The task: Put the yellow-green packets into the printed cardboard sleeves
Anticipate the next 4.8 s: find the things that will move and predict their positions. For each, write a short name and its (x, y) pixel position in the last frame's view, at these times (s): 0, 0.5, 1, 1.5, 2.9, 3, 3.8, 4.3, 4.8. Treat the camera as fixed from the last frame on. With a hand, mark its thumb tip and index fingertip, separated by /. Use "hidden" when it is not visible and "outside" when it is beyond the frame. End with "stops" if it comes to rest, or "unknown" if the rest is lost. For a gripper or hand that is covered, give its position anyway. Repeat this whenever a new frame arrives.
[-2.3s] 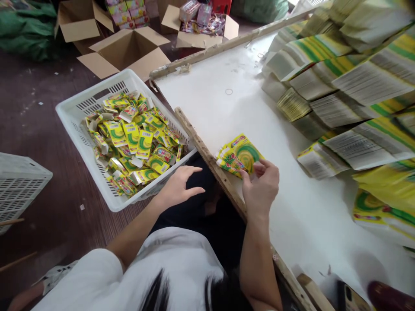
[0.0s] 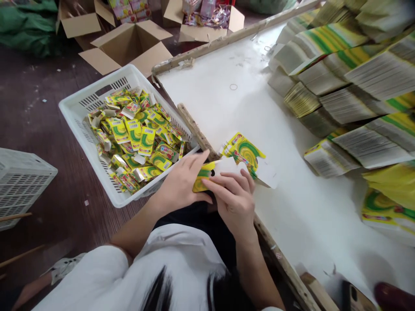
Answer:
yellow-green cardboard sleeve: (207, 175) (216, 188) (206, 179) (204, 177) hidden hidden (118, 154) stops
yellow-green cardboard sleeve: (248, 152) (248, 152) (248, 152) (248, 152) (276, 146) (277, 146) (191, 169) (206, 167) (203, 161)
left hand: (213, 199)/(209, 158) (212, 196)/(221, 175) (203, 188)/(203, 168) (206, 188)/(206, 169) (145, 149)/(145, 141) (146, 148)/(145, 140) (182, 164)/(197, 161) (193, 155)/(197, 162) (181, 161)/(176, 146)
right hand: (218, 184)/(204, 180) (216, 180)/(204, 164) (216, 185)/(206, 170) (208, 187)/(203, 176) unknown

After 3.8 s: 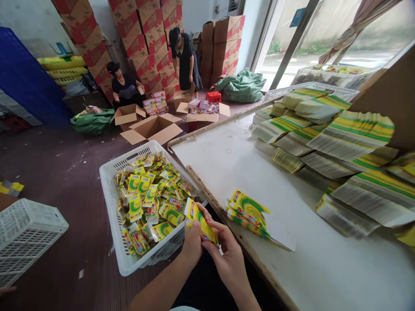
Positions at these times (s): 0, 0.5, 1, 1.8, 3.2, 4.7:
yellow-green cardboard sleeve: (200, 221) (212, 220) (210, 215) (219, 225) (172, 195) (161, 194)
yellow-green cardboard sleeve: (252, 207) (252, 207) (252, 207) (252, 207) (252, 207) (200, 218)
left hand: (193, 217)/(206, 215) (202, 209)/(207, 217) (193, 215)/(188, 201) (219, 249)/(214, 213) (182, 211)/(171, 189) (187, 215)/(214, 209)
right hand: (203, 240)/(205, 224) (219, 228)/(216, 222) (222, 227)/(218, 222) (218, 223)/(210, 214) (248, 218)/(253, 205) (208, 232)/(219, 226)

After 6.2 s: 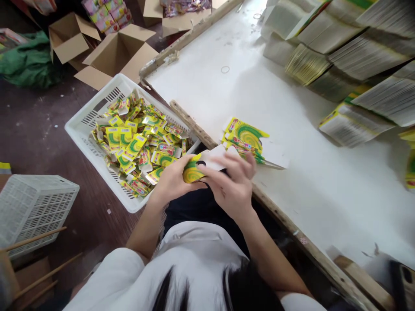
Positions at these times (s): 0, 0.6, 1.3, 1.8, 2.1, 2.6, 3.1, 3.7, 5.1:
yellow-green cardboard sleeve: (202, 166) (209, 172) (196, 170) (196, 165) (197, 168) (139, 143) (129, 143) stops
yellow-green cardboard sleeve: (250, 136) (250, 136) (250, 136) (250, 136) (250, 136) (250, 136) (245, 137) (192, 161) (213, 164)
left hand: (205, 186)/(195, 155) (204, 182)/(209, 164) (201, 179)/(191, 161) (201, 177)/(192, 156) (202, 179)/(192, 156) (162, 157)/(128, 137) (187, 166)/(181, 153) (194, 164)/(202, 152) (210, 183)/(205, 154)
right hand: (207, 173)/(207, 162) (211, 167)/(199, 150) (204, 172)/(192, 159) (202, 174)/(194, 171) (204, 174)/(196, 171) (242, 151)/(252, 136) (251, 151)/(258, 143) (209, 173)/(222, 159) (214, 166)/(203, 151)

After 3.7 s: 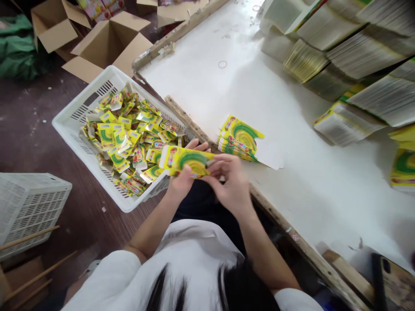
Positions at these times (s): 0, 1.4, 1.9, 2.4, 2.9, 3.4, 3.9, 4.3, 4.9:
yellow-green cardboard sleeve: (188, 162) (209, 166) (200, 171) (194, 172) (184, 161) (118, 136) stops
yellow-green cardboard sleeve: (244, 136) (244, 136) (244, 136) (244, 136) (244, 136) (249, 135) (183, 162) (195, 168) (212, 172)
left hand: (190, 164)/(198, 151) (206, 183)/(201, 154) (199, 181)/(194, 158) (195, 179)/(194, 160) (183, 169)/(173, 149) (203, 180)/(197, 157) (183, 165)/(191, 158) (193, 166)/(189, 160) (213, 189)/(206, 160)
right hand: (206, 173)/(219, 159) (210, 166)/(200, 150) (204, 176)/(190, 165) (202, 180)/(190, 172) (210, 166)/(220, 139) (244, 156)/(260, 145) (190, 189)/(196, 180) (210, 174)/(206, 171) (215, 170)/(221, 145)

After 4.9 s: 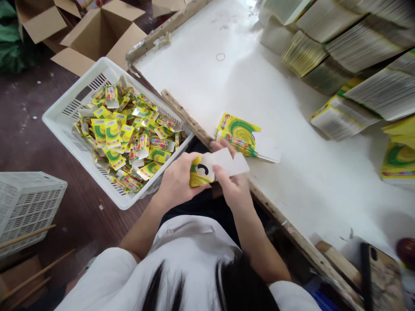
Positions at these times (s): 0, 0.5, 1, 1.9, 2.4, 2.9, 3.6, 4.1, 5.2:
yellow-green cardboard sleeve: (211, 168) (203, 174) (198, 169) (112, 133) (112, 133) (112, 133) (112, 133) (112, 133) hidden
yellow-green cardboard sleeve: (241, 130) (241, 130) (241, 130) (240, 134) (187, 157) (200, 163) (203, 172) (195, 165) (127, 130)
left hand: (212, 184)/(204, 156) (206, 180)/(200, 152) (196, 178)/(197, 158) (205, 178)/(200, 154) (184, 166)/(190, 155) unknown
right hand: (213, 166)/(219, 140) (206, 174)/(195, 157) (210, 178)/(200, 168) (238, 154)/(256, 142) (194, 181)/(200, 165) (218, 169)/(205, 172) (199, 187)/(209, 145) (205, 171)/(205, 148) (242, 146)/(261, 138)

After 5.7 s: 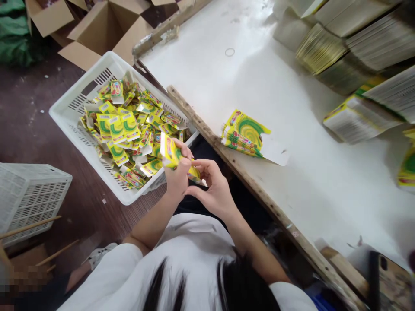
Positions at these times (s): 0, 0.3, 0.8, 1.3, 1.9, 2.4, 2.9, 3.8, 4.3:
yellow-green cardboard sleeve: (180, 158) (194, 159) (218, 167) (209, 175) (203, 171) (203, 173) (140, 137) (127, 146) (127, 146)
yellow-green cardboard sleeve: (249, 130) (249, 130) (249, 130) (249, 130) (249, 130) (249, 130) (249, 130) (192, 159) (213, 164)
left hand: (189, 159)/(188, 149) (195, 162)/(190, 151) (210, 180)/(210, 152) (211, 176)/(204, 148) (207, 178)/(203, 160) (199, 181)/(208, 159) (162, 152)/(138, 126) (204, 185)/(192, 144) (214, 185)/(198, 138)
right hand: (183, 186)/(192, 165) (216, 165)/(209, 162) (222, 176)/(260, 140) (209, 175)/(207, 149) (203, 183)/(194, 169) (205, 189)/(197, 174) (252, 145)/(266, 131) (197, 181)/(205, 164) (221, 174)/(205, 170)

